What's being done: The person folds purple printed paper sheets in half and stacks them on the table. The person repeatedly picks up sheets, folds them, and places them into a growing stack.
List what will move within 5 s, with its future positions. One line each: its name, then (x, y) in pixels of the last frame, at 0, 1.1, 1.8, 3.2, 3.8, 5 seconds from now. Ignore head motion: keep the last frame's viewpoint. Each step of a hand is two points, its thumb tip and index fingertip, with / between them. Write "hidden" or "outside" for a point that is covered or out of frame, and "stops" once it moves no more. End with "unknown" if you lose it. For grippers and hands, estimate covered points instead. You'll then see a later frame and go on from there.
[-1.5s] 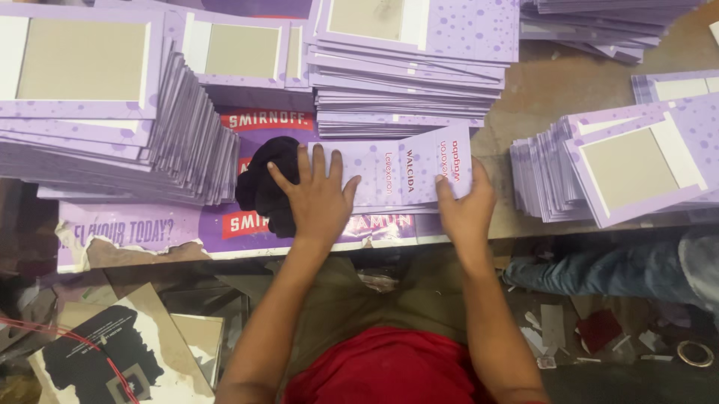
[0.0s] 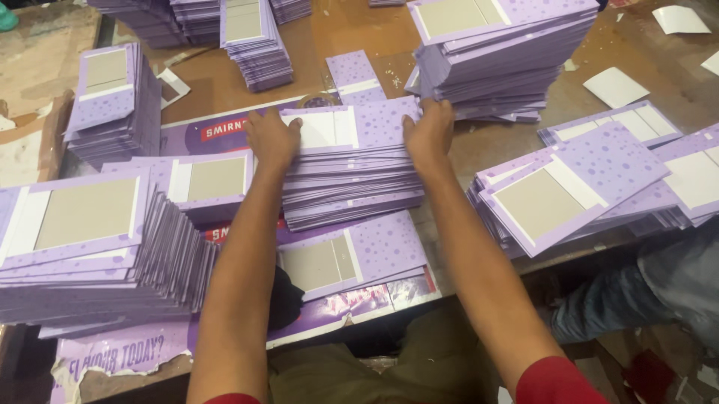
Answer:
purple dotted sheet with grey panel: (351, 255) (346, 260) (347, 260) (344, 265) (345, 259) (334, 264)
left hand: (298, 119)/(271, 109) (368, 292)/(352, 236) (371, 292)/(357, 240) (381, 296)/(365, 242) (382, 293)/(366, 239) (369, 288)/(365, 250)
right hand: (405, 110)/(422, 98) (396, 250)/(417, 242) (412, 231)/(420, 238) (390, 251)/(395, 230) (391, 240)/(390, 235) (356, 279)/(368, 238)

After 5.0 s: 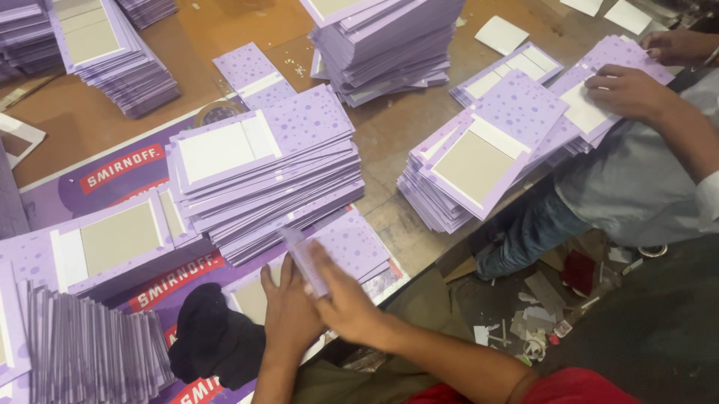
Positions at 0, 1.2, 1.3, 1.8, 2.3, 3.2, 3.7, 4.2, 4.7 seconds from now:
purple dotted sheet with grey panel: (286, 281) (303, 272) (305, 272) (291, 273) (298, 272) (298, 280) (291, 282) (273, 292) (302, 272)
purple dotted sheet with grey panel: (343, 251) (343, 251) (343, 251) (343, 251) (343, 251) (343, 251) (343, 251) (343, 251) (328, 259)
left hand: (330, 291)/(314, 254) (347, 292)/(315, 250) (352, 292)/(316, 250) (364, 265)/(340, 238) (299, 259)/(272, 240) (269, 315)/(269, 288) (313, 322)/(302, 283) (313, 315)/(301, 275) (284, 310)/(282, 285)
right hand: (314, 289)/(313, 242) (356, 249)/(345, 244) (357, 246)/(344, 251) (368, 236)/(335, 242) (368, 236)/(336, 233) (363, 228)/(351, 215) (334, 243)/(320, 207) (320, 295)/(314, 248) (380, 240)/(361, 230)

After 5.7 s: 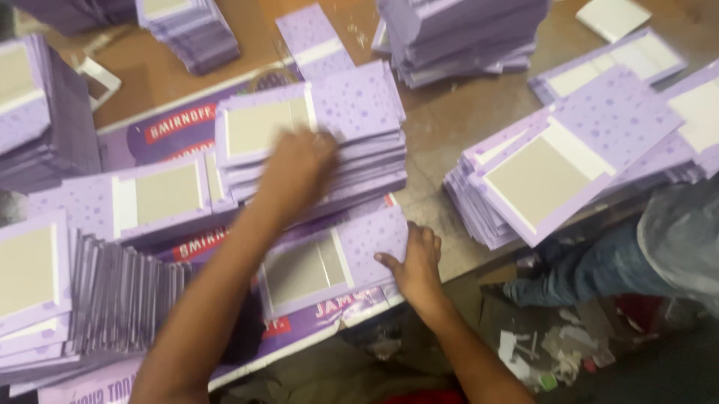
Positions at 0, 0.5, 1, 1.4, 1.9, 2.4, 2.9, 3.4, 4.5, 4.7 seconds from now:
purple dotted sheet with grey panel: (335, 258) (325, 266) (334, 258) (320, 263) (339, 261) (342, 271) (333, 276) (329, 275) (345, 284) (314, 203)
left hand: (327, 168)/(327, 154) (372, 296)/(354, 226) (345, 249)/(338, 227) (345, 259)/(339, 241) (356, 265)/(324, 222) (353, 309)/(355, 275) (375, 308)/(361, 266) (370, 297)/(353, 262) (267, 335)/(264, 331) (222, 258)/(206, 253)
right hand: (378, 258)/(409, 225) (375, 254)/(395, 226) (389, 237)/(386, 216) (329, 297)/(328, 253) (405, 253)/(393, 235) (404, 244)/(388, 228) (366, 264)/(377, 223) (353, 296)/(355, 245) (448, 261)/(416, 219) (378, 266)/(394, 225)

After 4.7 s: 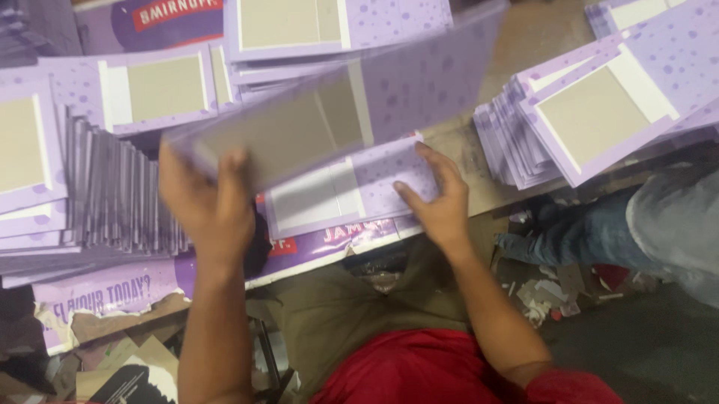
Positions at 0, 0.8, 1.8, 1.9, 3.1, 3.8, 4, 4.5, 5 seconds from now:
purple dotted sheet with grey panel: (343, 107) (337, 28) stops
purple dotted sheet with white panel: (354, 186) (352, 183) (346, 191) (350, 189) (346, 189) (342, 183) (343, 190) (332, 201) (325, 198)
left hand: (238, 149)/(221, 140) (393, 212)/(390, 140) (398, 225)/(393, 164) (402, 223)/(391, 161) (361, 196)/(345, 158) (345, 222)/(346, 213) (350, 228)/(360, 188) (360, 226)/(359, 193) (348, 232)/(352, 215)
right hand: (396, 191)/(420, 151) (401, 191)/(435, 158) (398, 184)/(415, 158) (404, 177)/(412, 150) (384, 186)/(381, 180) (441, 159)/(406, 150) (413, 171)/(403, 153) (371, 198)/(384, 147) (342, 211)/(341, 168)

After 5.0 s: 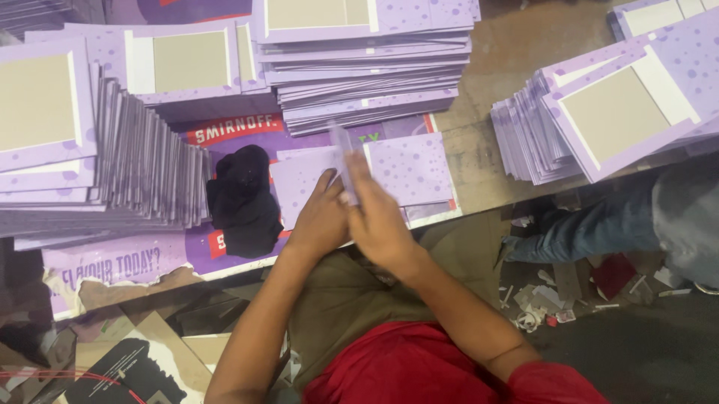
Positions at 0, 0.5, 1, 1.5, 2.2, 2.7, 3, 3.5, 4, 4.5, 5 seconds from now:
purple dotted sheet with white panel: (331, 185) (353, 177) (347, 180) (332, 87) (357, 1) stops
purple dotted sheet with white panel and grey strip: (402, 171) (402, 171) (402, 171) (402, 171) (402, 171) (360, 176) (358, 176) (358, 178) (354, 179) (341, 177) (343, 179)
left hand: (353, 220)/(357, 204) (268, 209)/(273, 192) (270, 181)/(241, 154) (253, 119)/(238, 97) (349, 80)/(335, 59) (400, 212)/(388, 145) (403, 209)/(400, 150) (376, 173)/(360, 147) (365, 176)/(360, 148) (365, 181)/(354, 144) (355, 165)/(341, 141)
right hand: (351, 197)/(353, 153) (446, 157)/(430, 140) (418, 157)/(416, 150) (458, 154)/(448, 148) (450, 168)/(455, 159) (421, 180)/(440, 162) (428, 171)/(435, 159) (426, 172)/(434, 154) (388, 186)/(403, 150) (368, 195)/(375, 158) (396, 185)/(383, 177)

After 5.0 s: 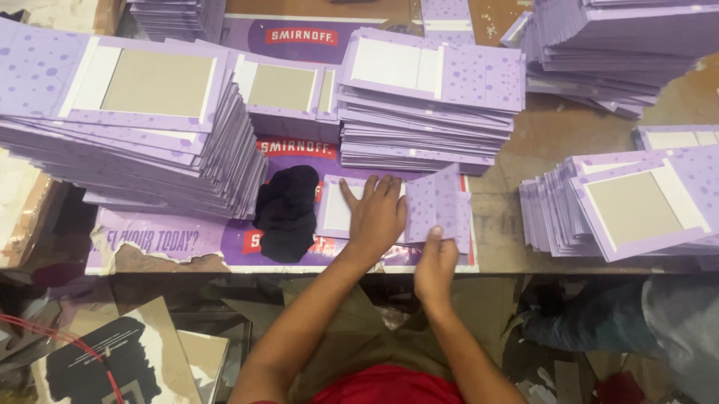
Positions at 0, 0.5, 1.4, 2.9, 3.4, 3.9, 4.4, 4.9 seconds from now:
purple dotted sheet with white panel and grey strip: (393, 208) (414, 215) (402, 222) (411, 216) (408, 222) stops
left hand: (404, 200)/(396, 178) (406, 219)/(417, 201) (413, 261)/(419, 225) (396, 258)/(401, 206) (395, 262)/(401, 212) (394, 264)/(400, 214) (396, 262)/(402, 213) (399, 256)/(403, 209)
right hand: (436, 227)/(424, 218) (492, 219)/(467, 197) (435, 230)/(452, 198) (452, 226)/(454, 214) (454, 231)/(456, 218) (453, 235)/(455, 222) (455, 239)/(455, 231) (453, 241)/(452, 237)

